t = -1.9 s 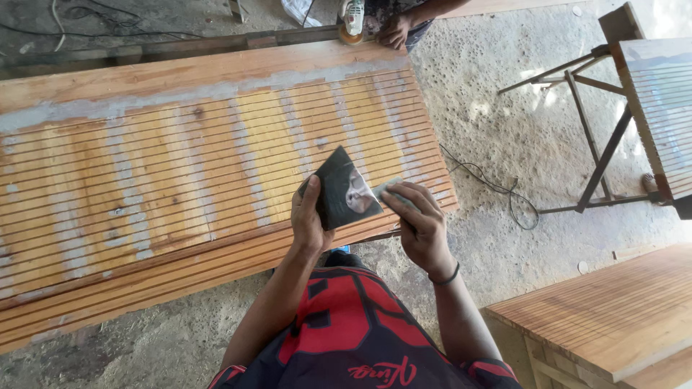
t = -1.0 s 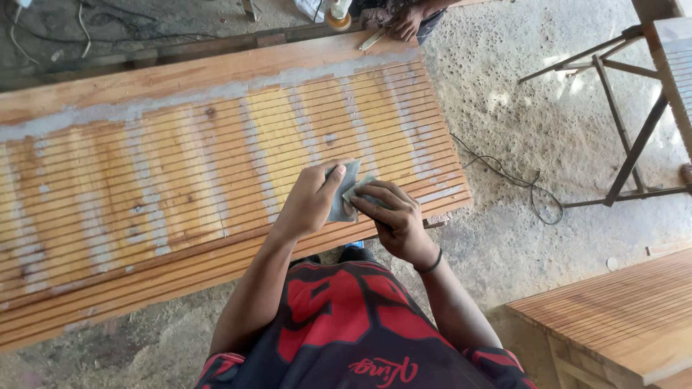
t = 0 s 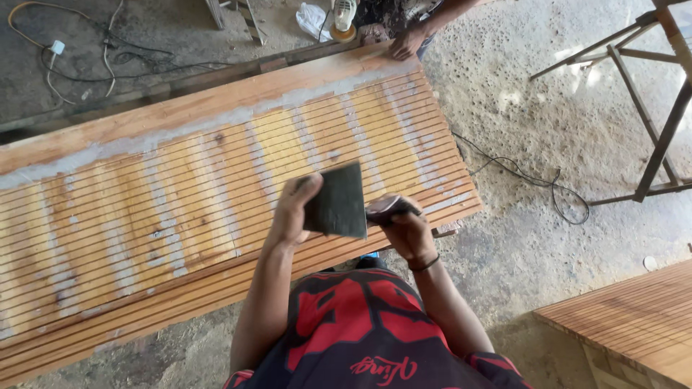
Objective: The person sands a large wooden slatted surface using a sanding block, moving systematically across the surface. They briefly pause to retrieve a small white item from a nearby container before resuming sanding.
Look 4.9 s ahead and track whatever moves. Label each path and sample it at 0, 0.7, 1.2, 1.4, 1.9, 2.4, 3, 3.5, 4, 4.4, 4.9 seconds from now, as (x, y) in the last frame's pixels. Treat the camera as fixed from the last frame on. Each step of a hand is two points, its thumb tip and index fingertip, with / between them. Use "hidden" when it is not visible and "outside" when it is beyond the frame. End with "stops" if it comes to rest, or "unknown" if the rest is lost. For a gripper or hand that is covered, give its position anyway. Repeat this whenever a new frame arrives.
wide dark metal putty plate: (335, 201) (363, 204) (345, 219) (333, 218) (365, 265) (313, 216) (295, 216) (282, 201) (285, 249) (366, 246) (355, 259)
small metal putty scraper: (389, 211) (405, 217) (383, 221) (388, 206) (422, 221) (403, 208) (335, 227) (357, 263) (447, 237) (434, 241) (431, 239)
left hand: (318, 182)/(327, 192) (333, 194)/(354, 187) (320, 210)/(338, 204) (303, 215)/(322, 205) (364, 238)/(376, 238) (287, 207)/(303, 195) (278, 211)/(295, 202) (254, 199)/(271, 189) (261, 243)/(271, 228) (343, 245)/(348, 235) (336, 254)/(343, 246)
right hand: (394, 217)/(380, 201) (410, 221)/(397, 208) (390, 233)/(372, 222) (398, 228)/(376, 215) (410, 219)/(420, 204) (404, 216)/(391, 193) (343, 252)/(318, 232) (365, 267)/(350, 254) (451, 242)/(444, 229) (432, 250)/(424, 239) (429, 253)/(421, 239)

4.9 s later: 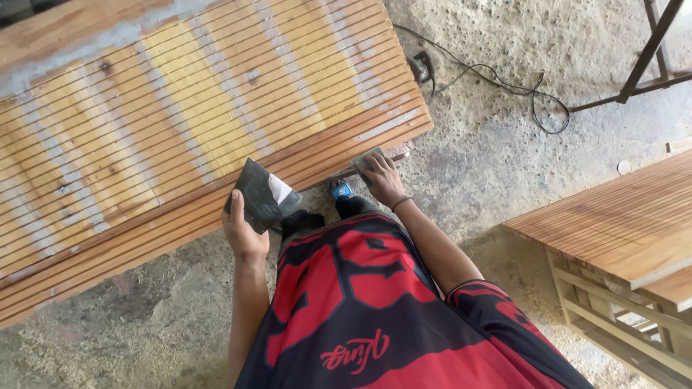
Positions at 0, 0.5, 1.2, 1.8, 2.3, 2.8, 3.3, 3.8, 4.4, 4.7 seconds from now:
wide dark metal putty plate: (262, 196) (256, 196) (298, 168) (274, 159) (287, 150) (236, 162) (244, 179) (256, 179) stops
small metal putty scraper: (369, 163) (371, 164) (350, 168) (343, 163) (330, 165) (370, 168) stops
left hand: (234, 192)/(247, 182) (227, 191)/(241, 182) (271, 158)/(288, 150) (241, 153)/(264, 149) (261, 144)/(286, 153) (204, 165)/(230, 163) (213, 182)/(236, 182) (226, 179)/(248, 186) stops
right hand: (368, 179)/(357, 164) (366, 176)/(358, 165) (366, 181)/(354, 159) (357, 189)/(328, 173) (339, 190)/(312, 174) (369, 178)/(357, 165) (366, 178)/(357, 164) (370, 178)/(360, 167) (371, 181)/(358, 164) (371, 176)/(362, 168)

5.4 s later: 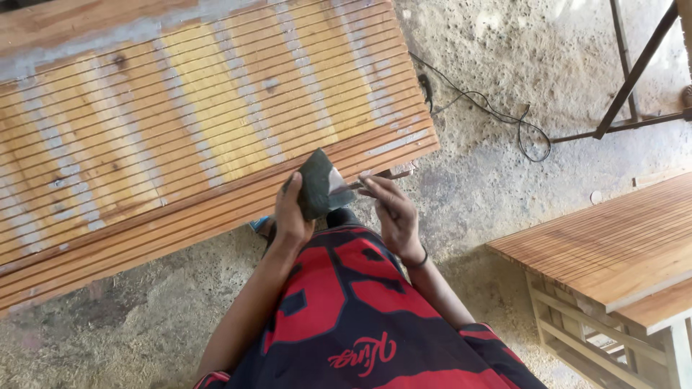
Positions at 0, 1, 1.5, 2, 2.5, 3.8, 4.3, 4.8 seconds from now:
wide dark metal putty plate: (321, 185) (307, 223) (261, 196) (266, 197) (209, 207) (91, 191) (98, 179) (96, 176)
small metal putty scraper: (365, 185) (354, 191) (333, 184) (316, 189) (301, 200) (259, 119) stops
left hand: (296, 174)/(308, 170) (290, 204)/(305, 190) (229, 191)/(247, 176) (241, 191)/(261, 177) (178, 220)/(190, 203) (39, 193)/(65, 174) (49, 179)/(74, 166) (47, 180)/(72, 168)
right hand: (377, 200)/(365, 181) (337, 189)/(345, 178) (346, 195)/(320, 181) (322, 217)/(297, 204) (309, 207)/(285, 200) (257, 129)/(248, 118) (258, 132)/(248, 117) (266, 127)/(257, 125)

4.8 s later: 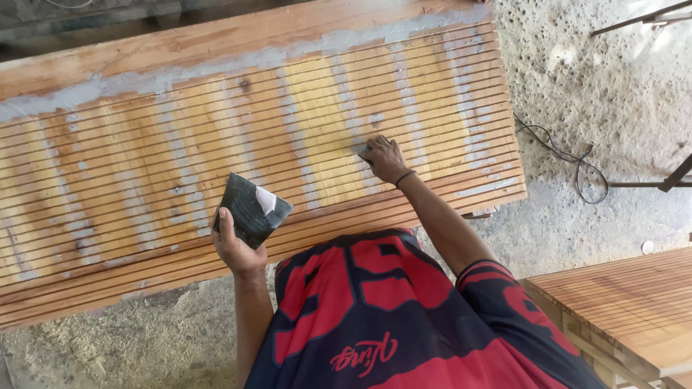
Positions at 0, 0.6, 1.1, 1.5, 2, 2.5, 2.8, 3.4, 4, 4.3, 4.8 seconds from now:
wide dark metal putty plate: (253, 211) (247, 218) (257, 201) (243, 214) (250, 208) (258, 198) (271, 185) (308, 168) (309, 163) (306, 153) (308, 165)
small metal putty scraper: (367, 152) (370, 146) (369, 132) (363, 135) (366, 135) (366, 130) (369, 127) (364, 162) (348, 162) (342, 173) (345, 165)
left hand: (219, 214)/(233, 201) (214, 218)/(229, 205) (255, 209)/(229, 193) (231, 214)/(223, 202) (222, 209)/(239, 198) (227, 200)/(243, 189) (238, 184)/(252, 170) (274, 159)/(297, 152) (283, 164)/(306, 172) (282, 156)/(302, 161) (277, 158)/(298, 150)
right hand: (369, 162)/(360, 158) (363, 155)/(357, 143) (367, 146)/(357, 140) (363, 138)/(356, 134) (361, 150)/(353, 131) (367, 143)/(359, 139) (373, 133)/(359, 118) (380, 180)/(354, 164) (351, 189)/(330, 168) (351, 193)/(328, 179) (361, 180)/(341, 171)

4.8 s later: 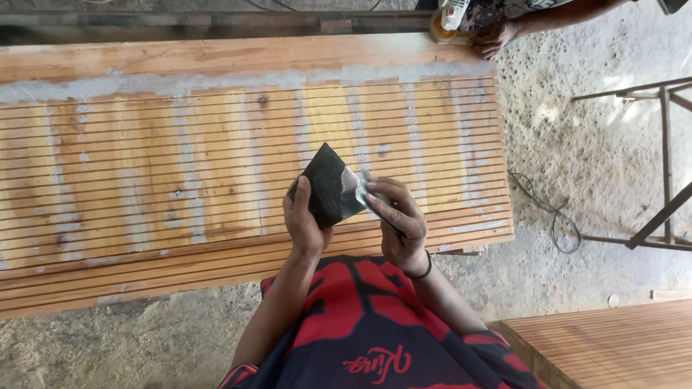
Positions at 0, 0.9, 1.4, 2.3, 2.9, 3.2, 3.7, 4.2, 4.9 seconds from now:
wide dark metal putty plate: (329, 187) (268, 182) (241, 204) (242, 204) (240, 207) (248, 202) (237, 210) (246, 203) (297, 185)
small metal putty scraper: (370, 192) (389, 154) (372, 155) (375, 152) (371, 147) (375, 146) (367, 138) (372, 137) (363, 160)
left hand: (301, 177)/(321, 172) (238, 186)/(252, 176) (212, 204)/(227, 198) (213, 207)/(229, 199) (210, 208)/(225, 200) (219, 200)/(234, 193) (208, 212)/(224, 204) (217, 203)/(234, 199) (269, 179)/(282, 171)
right hand: (381, 208)/(369, 198) (393, 162)/(381, 147) (366, 166)/(359, 152) (375, 158)/(366, 156) (363, 157)/(359, 142) (373, 160)/(361, 147) (369, 146)/(360, 136) (370, 151)/(358, 137) (376, 173)/(363, 154)

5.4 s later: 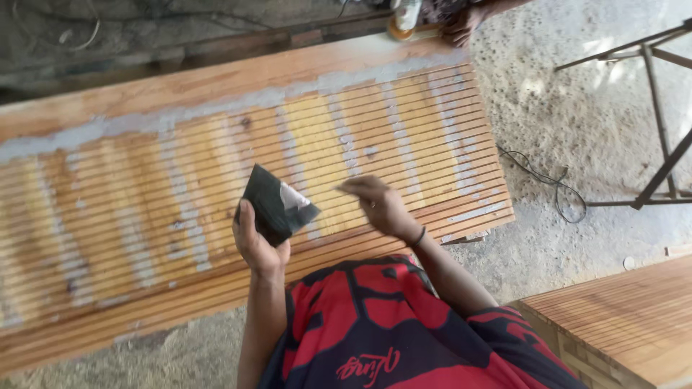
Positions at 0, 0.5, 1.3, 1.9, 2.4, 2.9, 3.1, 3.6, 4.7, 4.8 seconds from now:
wide dark metal putty plate: (277, 206) (288, 212) (306, 231) (307, 263) (191, 337) outside outside outside outside outside
small metal putty scraper: (350, 189) (345, 190) (387, 239) (353, 288) (390, 293) (467, 381) outside outside (208, 387) (262, 335)
left hand: (241, 207)/(260, 192) (265, 213)/(275, 193) (275, 223)/(297, 215) (282, 261)/(303, 245) (144, 357)/(171, 321) outside outside outside outside outside/(68, 384)
right hand: (360, 199)/(338, 187) (350, 223)/(325, 208) (399, 246)/(387, 238) (368, 307)/(344, 309) (390, 296)/(374, 286) outside/(480, 361) outside outside outside (271, 336)/(251, 326)

